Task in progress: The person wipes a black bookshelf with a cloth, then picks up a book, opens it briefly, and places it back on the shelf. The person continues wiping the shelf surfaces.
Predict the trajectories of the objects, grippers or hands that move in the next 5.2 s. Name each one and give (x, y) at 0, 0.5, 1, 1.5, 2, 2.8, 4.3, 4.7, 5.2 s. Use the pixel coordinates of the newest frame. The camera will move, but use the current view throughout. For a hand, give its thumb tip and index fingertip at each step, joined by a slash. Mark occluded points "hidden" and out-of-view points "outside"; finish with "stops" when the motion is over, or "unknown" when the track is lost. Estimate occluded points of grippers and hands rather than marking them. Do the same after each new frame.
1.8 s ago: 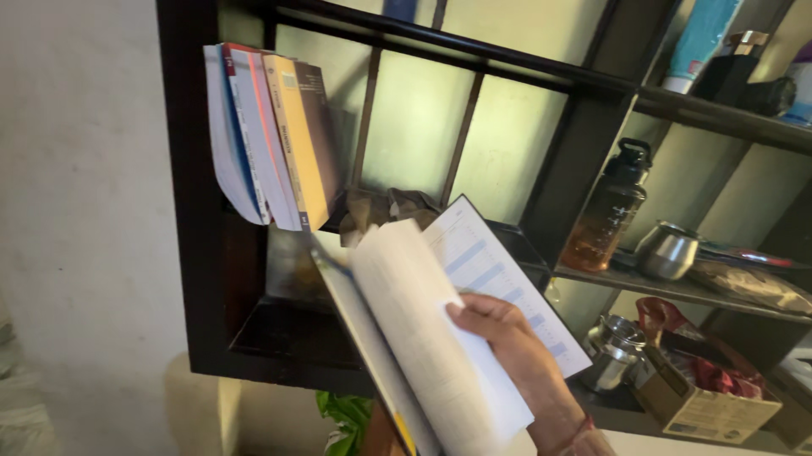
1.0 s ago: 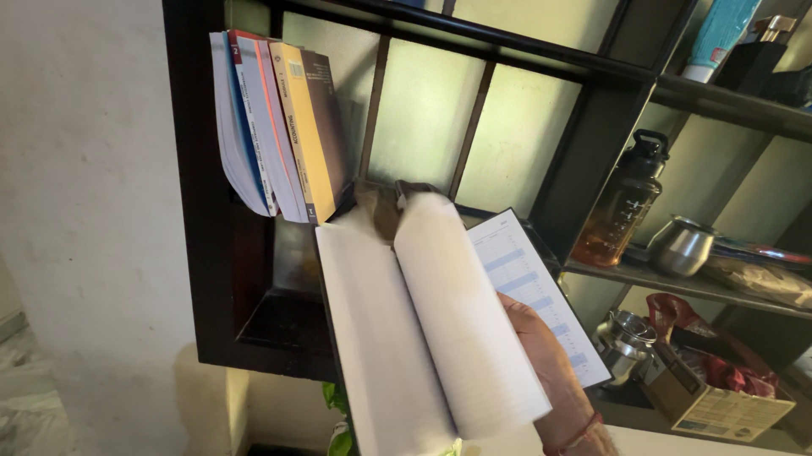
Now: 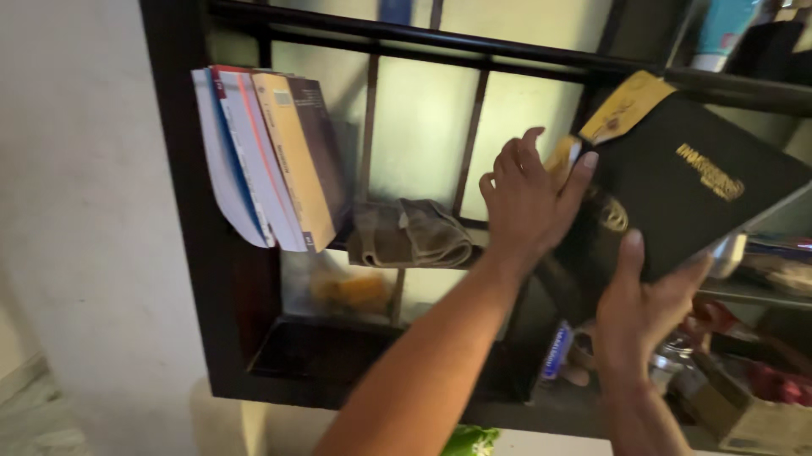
black hardcover diary: (666, 196) (604, 181) (593, 183) (596, 195) (580, 199) (580, 199) (615, 186) (626, 166) (622, 185)
grey-brown cloth: (406, 234) (406, 234) (406, 234) (406, 234) (398, 249) (413, 358) (473, 373) stops
tan accounting textbook: (302, 161) (302, 161) (302, 161) (302, 161) (302, 161) (306, 158) (536, 172) (554, 184) (563, 185)
yellow and white paper slip: (562, 158) (548, 190) (527, 194) (470, 218) (468, 233) (468, 233) hidden hidden hidden
left hand: (590, 158)/(529, 130) (561, 227)/(547, 191) (553, 217)/(540, 197) (507, 234)/(495, 197) (347, 240)/(347, 226) (321, 218)/(288, 193) (539, 223)/(516, 165) (584, 230)/(559, 182) (560, 273)/(532, 197)
right hand: (633, 239)/(703, 226) (570, 219)/(633, 199) (563, 219)/(620, 200) (561, 246)/(601, 227) (430, 273)/(417, 246) (406, 353)/(413, 327) (545, 188)/(547, 149) (614, 172)/(679, 141) (563, 221)/(616, 201)

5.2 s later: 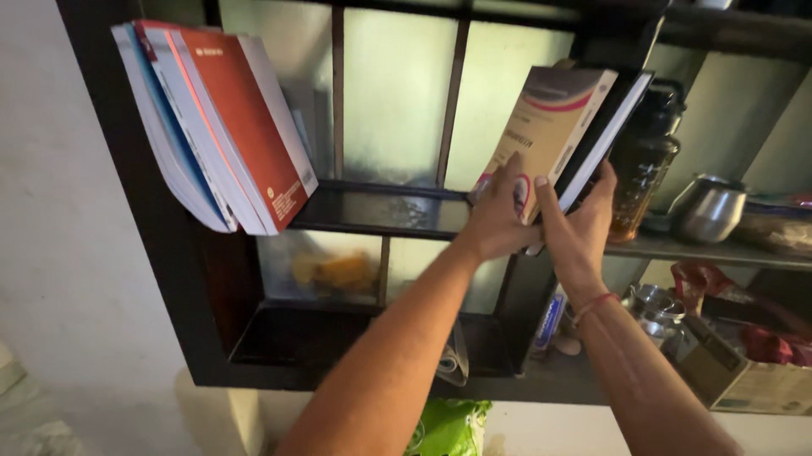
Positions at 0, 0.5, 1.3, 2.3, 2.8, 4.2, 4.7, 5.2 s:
black hardcover diary: (606, 137) (600, 146) (586, 156) stops
grey-brown cloth: (450, 358) (450, 358) (450, 358) (288, 327) (374, 338) (382, 336) (290, 334) (321, 326)
left hand: (540, 237)/(509, 156) (523, 237)/(511, 147) (459, 238)/(454, 204) (327, 334)/(291, 311) (394, 361)/(382, 336) (404, 374)/(397, 333) (324, 327)/(309, 322) (351, 334)/(334, 322)
right hand: (541, 180)/(599, 155) (522, 211)/(579, 184) (473, 301)/(477, 293) (407, 331)/(411, 304) (414, 365)/(421, 343) (421, 366)/(426, 345) stops

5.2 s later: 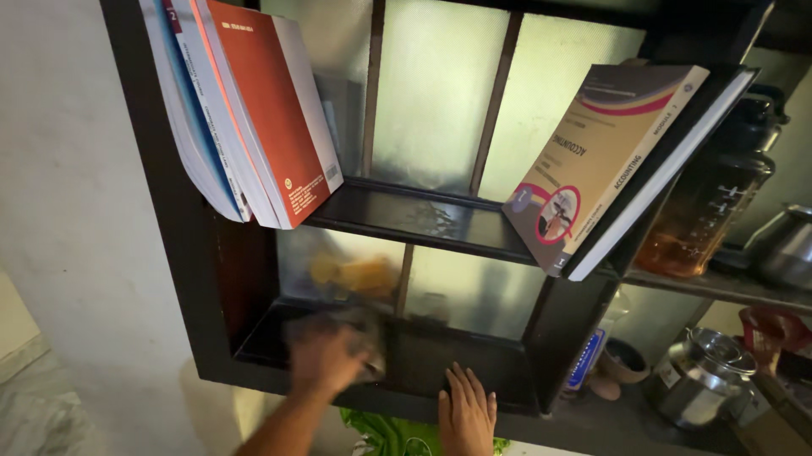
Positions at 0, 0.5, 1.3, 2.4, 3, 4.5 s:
grey-brown cloth: (336, 342) (395, 365) (402, 364) (301, 332) (348, 338) (436, 370)
left hand: (367, 354)/(351, 338) (422, 390)/(405, 355) (427, 393)/(417, 352) (317, 337)/(301, 309) (384, 344)/(359, 318) (440, 408)/(446, 370)
right hand: (443, 395)/(450, 371) (443, 395)/(450, 373) (440, 395)/(450, 373) (443, 398)/(448, 375) (454, 384)/(467, 360) (509, 375)/(498, 370)

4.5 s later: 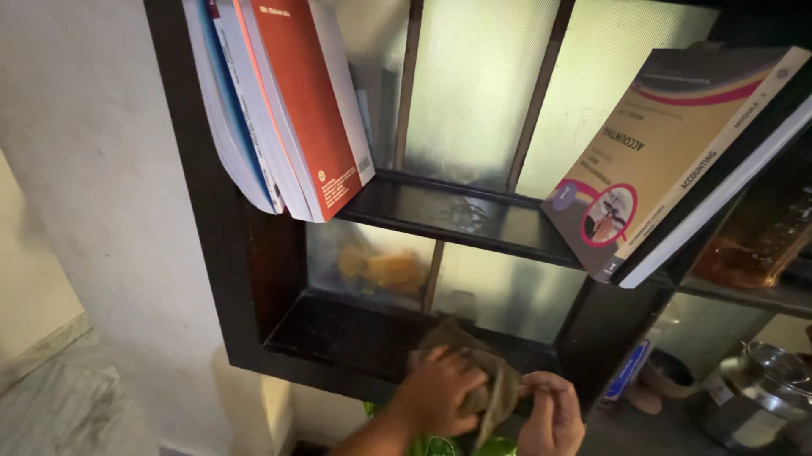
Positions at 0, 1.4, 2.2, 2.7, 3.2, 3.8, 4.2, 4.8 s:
grey-brown cloth: (469, 376) (230, 311) (213, 260) (322, 363) (375, 337) (416, 359) (332, 344) (331, 344)
left hand: (474, 416)/(481, 377) (253, 301)/(211, 288) (267, 271)/(217, 251) (356, 364)/(324, 355) (422, 358)/(409, 356) (453, 372)/(447, 356) (383, 353)/(362, 315) (384, 343)/(359, 321)
right hand: (548, 387)/(537, 380) (504, 384)/(495, 380) (473, 385)/(459, 382) (489, 387)/(475, 381) (490, 390)/(486, 382) (466, 400)/(475, 379) (474, 395)/(480, 371) (481, 399)/(490, 380)

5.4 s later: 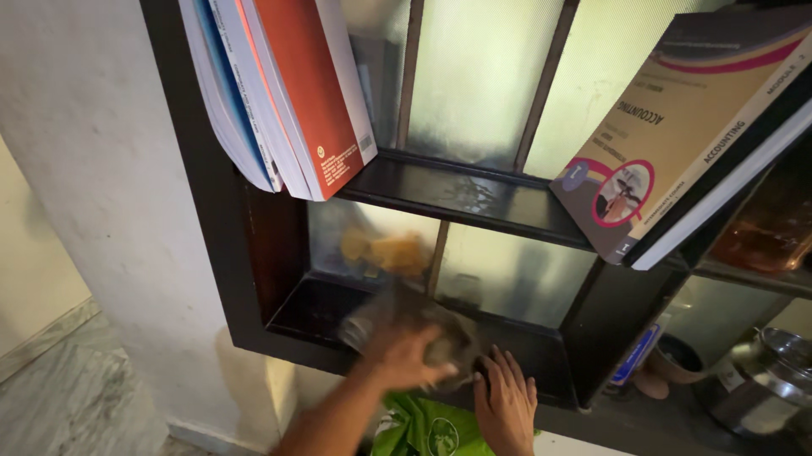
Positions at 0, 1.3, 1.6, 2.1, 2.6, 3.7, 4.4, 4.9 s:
grey-brown cloth: (410, 336) (425, 345) (360, 323) (424, 345) (322, 322) (410, 339) (432, 347) (328, 321)
left hand: (451, 373)/(435, 329) (470, 372)/(457, 328) (407, 328)/(386, 306) (475, 369)/(458, 324) (367, 313)/(329, 284) (456, 363)/(440, 313) (483, 372)/(458, 325) (378, 316)/(336, 289)

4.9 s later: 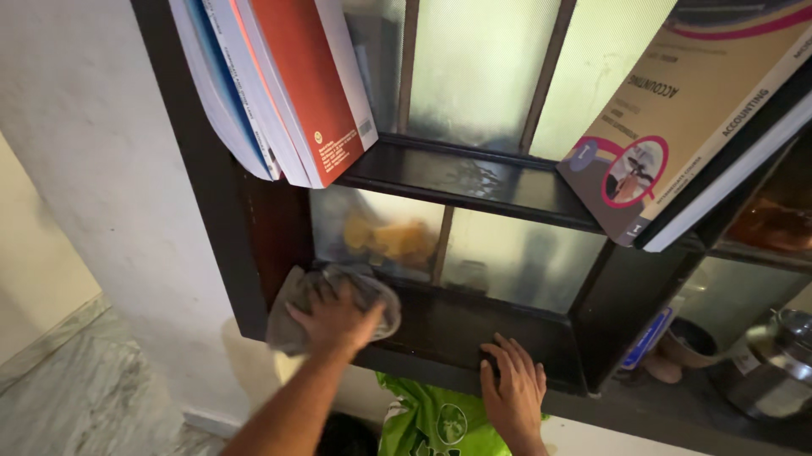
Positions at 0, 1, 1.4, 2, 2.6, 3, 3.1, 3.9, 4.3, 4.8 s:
grey-brown cloth: (332, 309) (407, 322) (370, 307) (436, 326) (408, 320) (354, 307) (342, 309) (340, 304) (441, 327) (336, 308)
left hand: (383, 303)/(340, 277) (462, 333)/(425, 304) (419, 316)/(392, 285) (478, 359)/(462, 311) (461, 337)/(431, 305) (400, 307)/(371, 278) (386, 305)/(349, 278) (388, 303)/(358, 275) (490, 350)/(462, 306) (375, 299)/(341, 265)

